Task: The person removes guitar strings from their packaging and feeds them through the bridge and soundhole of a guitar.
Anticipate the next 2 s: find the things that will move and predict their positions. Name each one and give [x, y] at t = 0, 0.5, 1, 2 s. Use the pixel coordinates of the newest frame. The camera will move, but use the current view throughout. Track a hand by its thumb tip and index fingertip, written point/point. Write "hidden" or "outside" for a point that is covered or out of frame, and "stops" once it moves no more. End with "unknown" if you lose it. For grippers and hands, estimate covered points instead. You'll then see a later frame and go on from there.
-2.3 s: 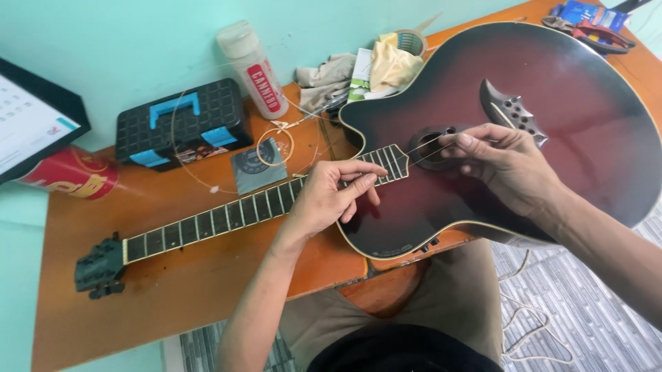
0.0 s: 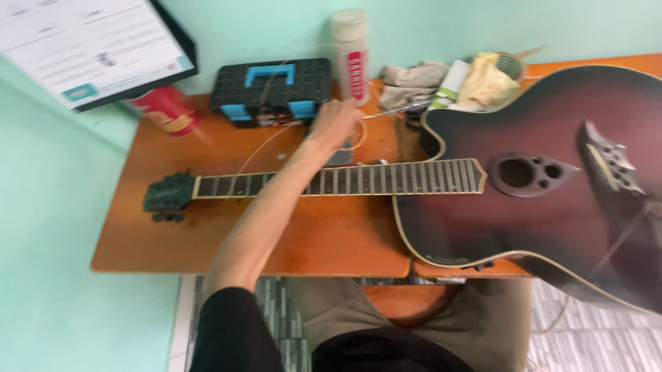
thin metal guitar string: [271, 139] [280, 160] [277, 155] [368, 160]
left hand: [355, 118]/[353, 120] [368, 126]/[361, 127] [380, 123]/[380, 122] [214, 125]/[214, 123]
right hand: [656, 190]/[657, 174] [554, 177]/[549, 169] [441, 144]/[445, 141] [470, 118]/[474, 109]

